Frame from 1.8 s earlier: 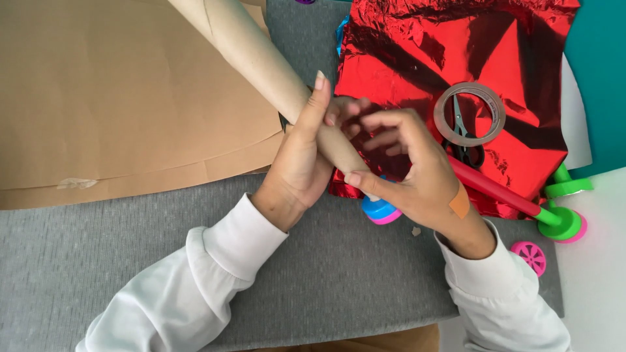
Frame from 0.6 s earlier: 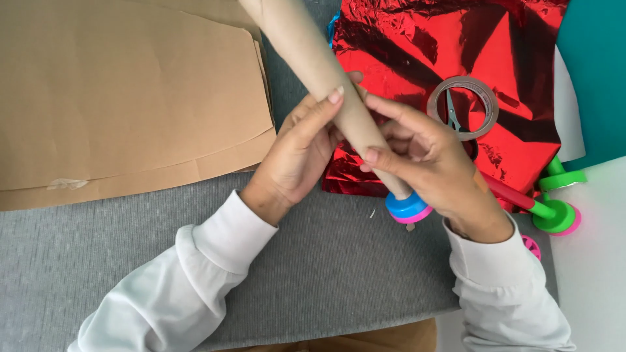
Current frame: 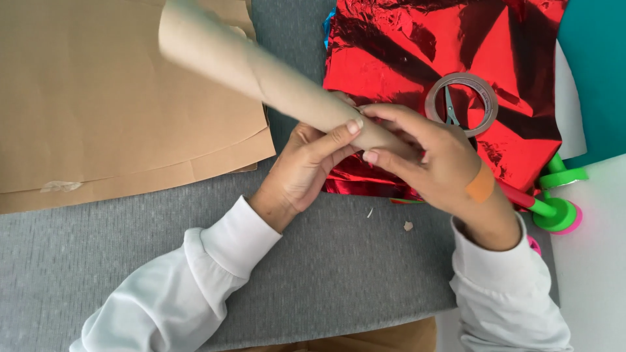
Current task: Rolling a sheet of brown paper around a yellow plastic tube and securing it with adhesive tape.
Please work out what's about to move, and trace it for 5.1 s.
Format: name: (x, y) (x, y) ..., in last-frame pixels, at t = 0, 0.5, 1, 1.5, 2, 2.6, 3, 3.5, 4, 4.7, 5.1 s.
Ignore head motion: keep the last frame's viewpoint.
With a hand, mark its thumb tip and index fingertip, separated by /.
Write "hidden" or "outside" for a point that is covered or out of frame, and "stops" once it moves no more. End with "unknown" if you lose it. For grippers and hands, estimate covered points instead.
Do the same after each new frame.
rolled brown paper cone: (289, 95) (300, 88) (282, 137) (280, 137) (284, 129) (304, 158) (301, 163) stops
blue and pink plastic horn mouthpiece: (444, 162) (478, 122) (441, 125) (435, 105) (439, 96) (465, 195) (441, 203) stops
roll of clear adhesive tape: (461, 105) (461, 105) (461, 105) (461, 105) (466, 96) (454, 74) (422, 86) (408, 93) (413, 92) (409, 83) (408, 91)
left hand: (350, 129)/(357, 111) (352, 138)/(354, 118) (305, 130)/(320, 113) (304, 133)/(319, 108) (308, 123)/(321, 100) (333, 178)/(357, 153) (329, 186)/(354, 164) stops
right hand: (373, 162)/(367, 112) (381, 115)/(368, 85) (351, 138)/(336, 120) (365, 136)/(357, 102) (427, 111)/(440, 103) (462, 111)/(457, 85) (427, 143)/(427, 77) (426, 135)/(410, 87) (415, 139)/(421, 108) (409, 132)/(411, 99) (422, 118)/(409, 86)

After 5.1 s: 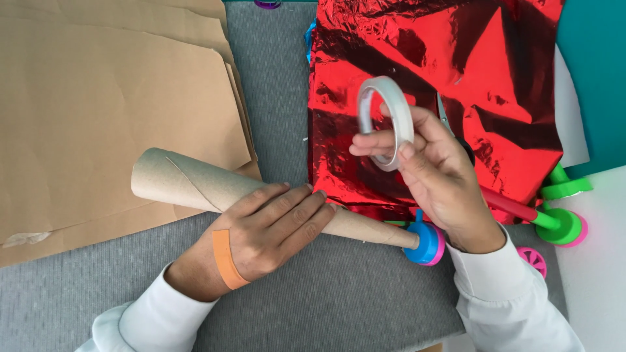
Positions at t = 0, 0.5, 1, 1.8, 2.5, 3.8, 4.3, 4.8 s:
roll of clear adhesive tape: (385, 123) (377, 134) (389, 127) (393, 120) (398, 151) (377, 146) (392, 140) (396, 125)
right hand: (404, 151)/(388, 112) (411, 135)/(378, 122) (416, 134)/(387, 110) (399, 163)/(387, 127) (406, 180)/(390, 152) (406, 168)/(368, 152) (412, 170)/(385, 146) (384, 185)/(382, 150)

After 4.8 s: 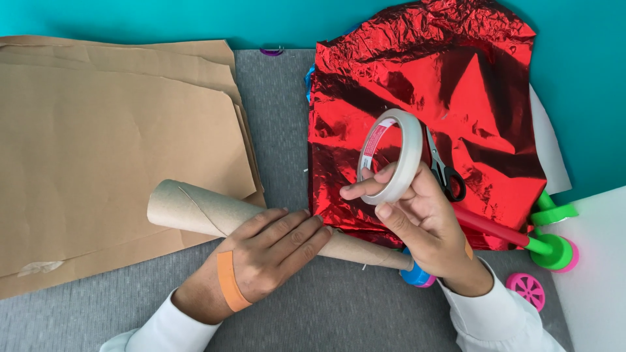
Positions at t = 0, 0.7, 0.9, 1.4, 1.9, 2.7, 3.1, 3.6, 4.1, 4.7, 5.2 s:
roll of clear adhesive tape: (389, 156) (395, 165) (395, 171) (393, 178) (389, 183) (385, 174) (372, 188) (376, 164) (363, 176) (375, 172) (376, 177)
right hand: (381, 211)/(379, 179) (365, 221)/(366, 211) (361, 223)/(357, 223) (360, 225)/(356, 230) (358, 227)/(349, 229) (381, 240)/(365, 150) (412, 189)/(370, 220) (394, 213)/(362, 156) (393, 196)/(364, 179) (391, 202)/(364, 152) (414, 188)/(375, 173)

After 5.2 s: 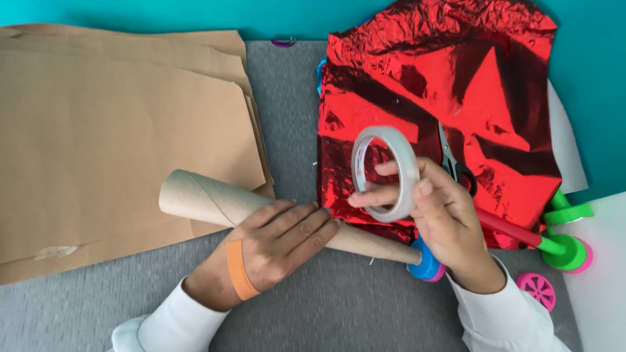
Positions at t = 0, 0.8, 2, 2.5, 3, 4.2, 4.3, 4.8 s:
rolled brown paper cone: (289, 224) (287, 221) (285, 221) (272, 217) (265, 205) (306, 158) (312, 166) (315, 180)
blue and pink plastic horn mouthpiece: (426, 262) (424, 261) (422, 261) (420, 250) (448, 193) hidden hidden (347, 32)
roll of clear adhesive tape: (385, 173) (385, 172) (378, 171) (378, 171) (378, 171) (366, 176) (358, 176) (348, 191)
left hand: (313, 242)/(334, 218) (313, 239)/(333, 217) (311, 241)/(332, 215) (305, 239)/(329, 210) (306, 200)/(319, 185) (300, 170)/(319, 148) (301, 176)/(330, 155) (301, 191)/(326, 177)
right hand: (425, 184)/(384, 169) (404, 195)/(373, 156) (393, 225)/(376, 200) unknown

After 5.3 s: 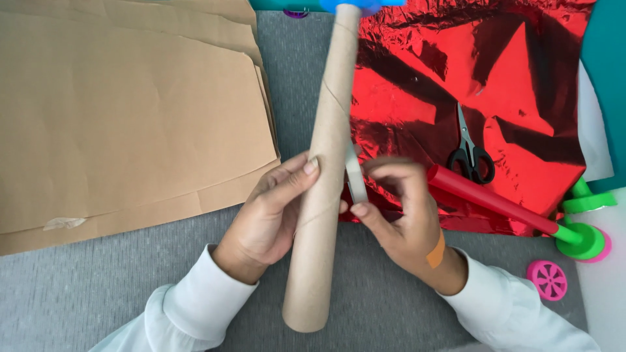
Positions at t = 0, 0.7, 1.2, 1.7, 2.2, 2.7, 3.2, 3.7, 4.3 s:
rolled brown paper cone: (327, 166) (308, 168) (370, 195) (400, 213) (489, 142) (504, 127) (522, 126) (430, 93) (307, 67)
blue and pink plastic horn mouthpiece: (352, 5) (297, 17) (271, 59) (291, 108) (306, 155) (300, 154) (300, 154) (300, 154) hidden
roll of clear adhesive tape: (354, 173) (341, 165) (346, 128) hidden hidden hidden (336, 231) stops
left hand: (311, 167)/(339, 156) (292, 154)/(315, 152) (311, 140)/(341, 137) (305, 142)/(341, 136) (343, 158)/(378, 140) (338, 178)/(370, 156) (399, 200)/(438, 188) (444, 207)/(399, 126) (308, 41)/(329, 37)
right hand: (353, 205)/(375, 170) (288, 300)/(280, 311) (448, 272)/(478, 234) outside (577, 255)/(619, 245) (355, 209)/(353, 157) (432, 187)/(424, 154) (393, 161)/(392, 145) (428, 153)/(411, 86)

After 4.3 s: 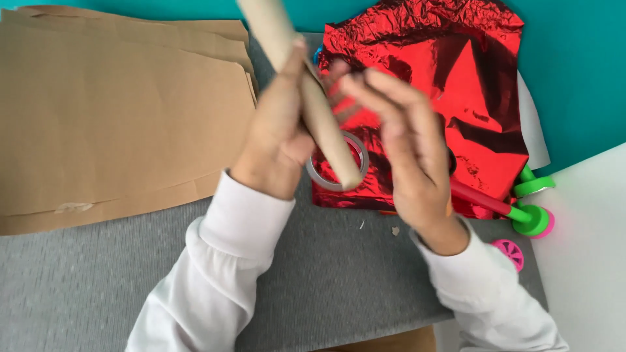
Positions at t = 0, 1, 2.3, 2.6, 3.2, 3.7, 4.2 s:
rolled brown paper cone: (293, 68) (231, 48) (264, 70) (269, 73) (297, 81) (322, 82) (330, 59)
blue and pink plastic horn mouthpiece: hidden (289, 134) (366, 170) (370, 170) (352, 182) (340, 207) (325, 168)
left hand: (295, 46)/(312, 45) (201, 6)/(228, 20) (229, 20)/(254, 33) (233, 25)/(259, 41) (277, 21)/(285, 39) (321, 23)/(343, 44) (366, 52)/(362, 40)
right hand: (389, 124)/(374, 74) (299, 141)/(303, 117) (337, 169)/(359, 162) (342, 167)/(365, 162) (341, 177)/(346, 167) (329, 227)/(323, 176) (328, 186)/(366, 132)

